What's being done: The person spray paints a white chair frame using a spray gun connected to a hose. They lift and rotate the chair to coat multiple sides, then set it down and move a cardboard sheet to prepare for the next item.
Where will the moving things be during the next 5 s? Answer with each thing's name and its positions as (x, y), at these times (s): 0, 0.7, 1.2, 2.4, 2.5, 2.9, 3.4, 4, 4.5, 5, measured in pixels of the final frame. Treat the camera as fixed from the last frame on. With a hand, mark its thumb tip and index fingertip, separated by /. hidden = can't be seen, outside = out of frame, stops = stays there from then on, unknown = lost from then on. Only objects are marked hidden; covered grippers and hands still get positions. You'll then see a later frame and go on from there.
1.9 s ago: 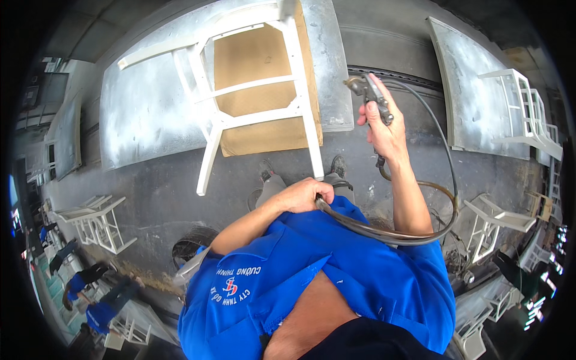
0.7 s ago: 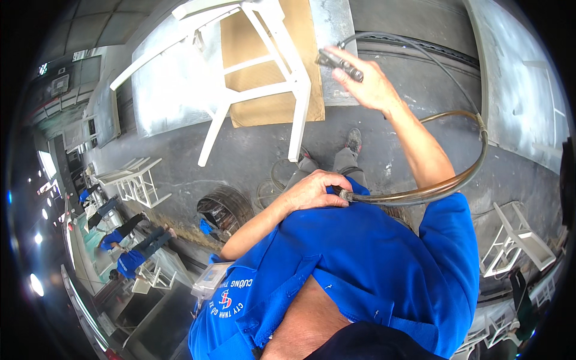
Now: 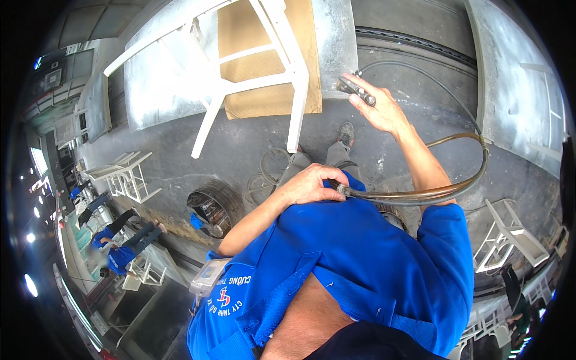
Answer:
metal spray gun: (356, 90) (354, 50) (364, 98) (242, 132) (243, 121) (291, 125) (266, 132) (191, 145) (229, 131) (278, 130)
looped spray hose: (459, 187) (455, 204) (436, 229) (296, 324) (300, 331) (348, 324) (322, 327) (215, 296) (252, 237) (267, 258)
left hand: (342, 201)/(347, 186) (336, 203)/(339, 188) (325, 204)/(330, 190) (260, 214)/(266, 203) (267, 216)/(274, 206) (280, 222)/(287, 211) (268, 219)/(275, 208) (205, 207)/(210, 200) (200, 201)/(203, 195) (202, 203)/(205, 196)
right hand: (349, 95)/(345, 73) (345, 59)/(346, 31) (357, 103)/(361, 81) (218, 140)/(247, 96) (218, 132)/(248, 80) (271, 139)/(292, 98) (247, 142)/(269, 103) (181, 152)/(195, 126) (221, 134)/(233, 119) (265, 130)/(284, 118)

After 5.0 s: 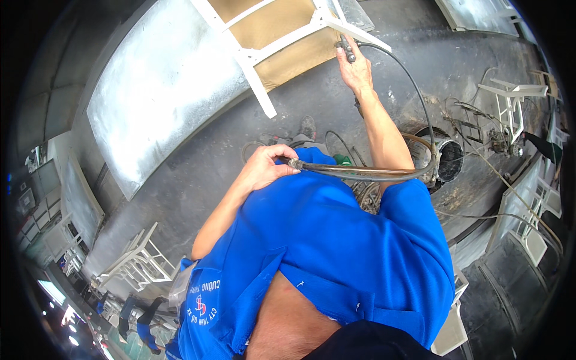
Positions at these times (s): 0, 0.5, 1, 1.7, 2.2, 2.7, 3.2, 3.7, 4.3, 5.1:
metal spray gun: (347, 48) (308, 84) (358, 61) (241, 90) (232, 60) (221, 61) (236, 86) (216, 64) (242, 128) (231, 140)
looped spray hose: (419, 171) (406, 166) (408, 190) (247, 227) (208, 214) (199, 220) (213, 233) (195, 238) (204, 278) (223, 288)
left hand: (295, 172)/(296, 161) (309, 168)/(307, 158) (293, 166)/(293, 158) (185, 176)/(188, 168) (169, 175)/(170, 167) (167, 177)/(169, 170) (168, 181)/(170, 174) (167, 181)/(169, 173) (169, 186)/(172, 179) (184, 187)/(188, 181)
right hand: (336, 50)/(344, 38) (304, 87)/(307, 70) (347, 62)/(357, 51) (202, 100)/(215, 79) (182, 74)/(193, 53) (167, 80)/(175, 57) (184, 99)/(198, 79) (150, 90)/(163, 64) (181, 140)/(196, 119) (174, 156)/(183, 131)

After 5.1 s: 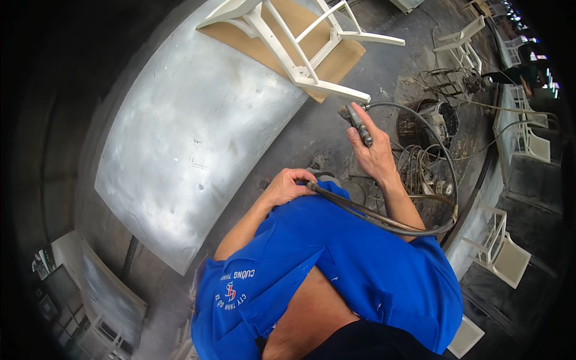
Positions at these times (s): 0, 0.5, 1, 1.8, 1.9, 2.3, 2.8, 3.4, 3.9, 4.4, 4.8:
metal spray gun: (357, 124) (349, 91) (373, 93) (375, 47) (379, 51) (400, 90) (430, 174) (407, 184) (422, 188) (422, 188) hidden
looped spray hose: (430, 231) (441, 194) (456, 178) (461, 128) (461, 131) (456, 159) (456, 227) (426, 252) (431, 222) (426, 207) (425, 174)
left hand: (313, 193)/(315, 184) (331, 178)/(333, 170) (344, 170)/(347, 161) (349, 133)/(353, 126) (347, 133)/(351, 125) (348, 139)/(354, 134) (388, 180)/(394, 175) (419, 177)/(416, 178) (423, 183)/(423, 182) (402, 178)/(403, 177) (342, 134)/(337, 132)
right hand: (347, 129)/(353, 104) (356, 101)/(359, 72) (384, 92)/(381, 72) (378, 33)/(374, 21) (379, 37)/(376, 26) (402, 80)/(404, 70) (430, 169)/(437, 157) (405, 194)/(416, 183) (403, 269)/(400, 250) (412, 243)/(411, 243) (441, 193)/(448, 201)

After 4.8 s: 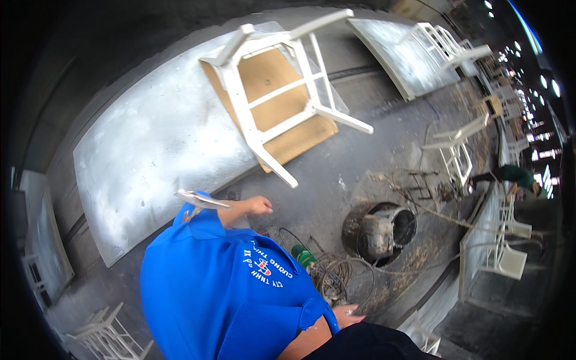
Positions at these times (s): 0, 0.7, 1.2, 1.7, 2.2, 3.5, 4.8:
white wooden chair frame: (270, 90) (270, 90) (270, 76) (275, 81) (294, 49) (118, 115) (107, 96)
brown cardboard sheet: (275, 103) (275, 103) (275, 103) (275, 103) (275, 103) (275, 103) (248, 93)
left hand: (271, 212)/(270, 209) (222, 132)/(225, 134) (210, 70)/(221, 78) (208, 81)/(214, 81) (216, 32)/(215, 36) (95, 167)/(81, 143) (63, 185)/(60, 180)
right hand: (357, 305)/(363, 315) (241, 43)/(252, 34) (295, 39)/(295, 34) (374, 49)/(365, 38) (394, 47)/(388, 41) (188, 174)/(188, 163) (278, 145)/(275, 155)

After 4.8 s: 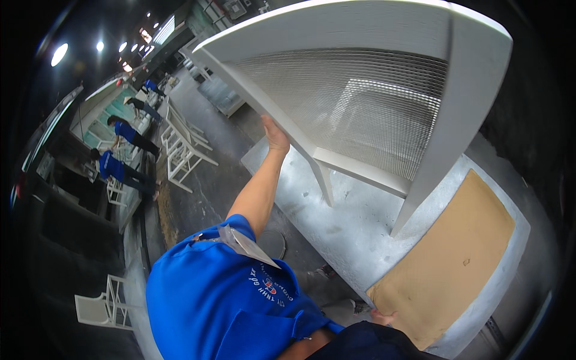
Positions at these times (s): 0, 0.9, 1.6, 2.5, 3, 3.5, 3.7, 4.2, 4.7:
white wooden chair frame: (360, 126) (384, 156) (389, 155) hidden hidden (444, 147) stops
brown cardboard sheet: (445, 261) (453, 280) (469, 284) (414, 345) hidden hidden hidden outside (265, 29)
left hand: (260, 115)/(271, 102) (243, 93)/(259, 76) (304, 115)/(310, 105) unknown
right hand: (398, 311)/(388, 308) (389, 310)/(384, 315) (388, 316)/(387, 317) outside unknown

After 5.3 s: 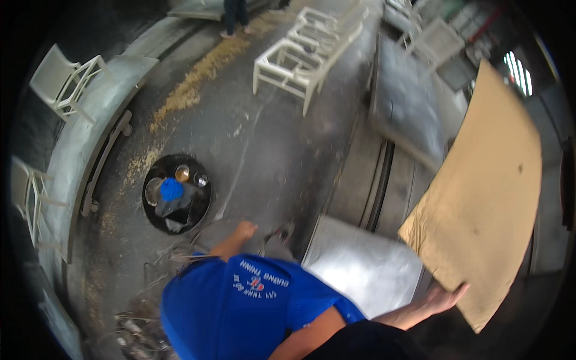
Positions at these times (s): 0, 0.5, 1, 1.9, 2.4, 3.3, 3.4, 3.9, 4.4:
brown cardboard sheet: (481, 198) (444, 185) (399, 175) (433, 137) (410, 125) (397, 128) (394, 131) (403, 122) (402, 119)
left hand: (256, 225)/(254, 230) (289, 183)/(286, 185) (357, 192)/(357, 190) (394, 146)/(400, 152) (387, 119)/(384, 124) (367, 112)/(367, 109) (362, 113)/(362, 110) (376, 101)/(374, 99) (377, 96)/(374, 94)
right hand: (469, 285)/(470, 269) (443, 221)/(439, 218) (413, 213)/(409, 207) (434, 158)/(430, 158) (392, 134)/(390, 134) (368, 153)/(369, 163) (362, 163)/(362, 173) (359, 172)/(356, 183) (345, 175)/(342, 185)

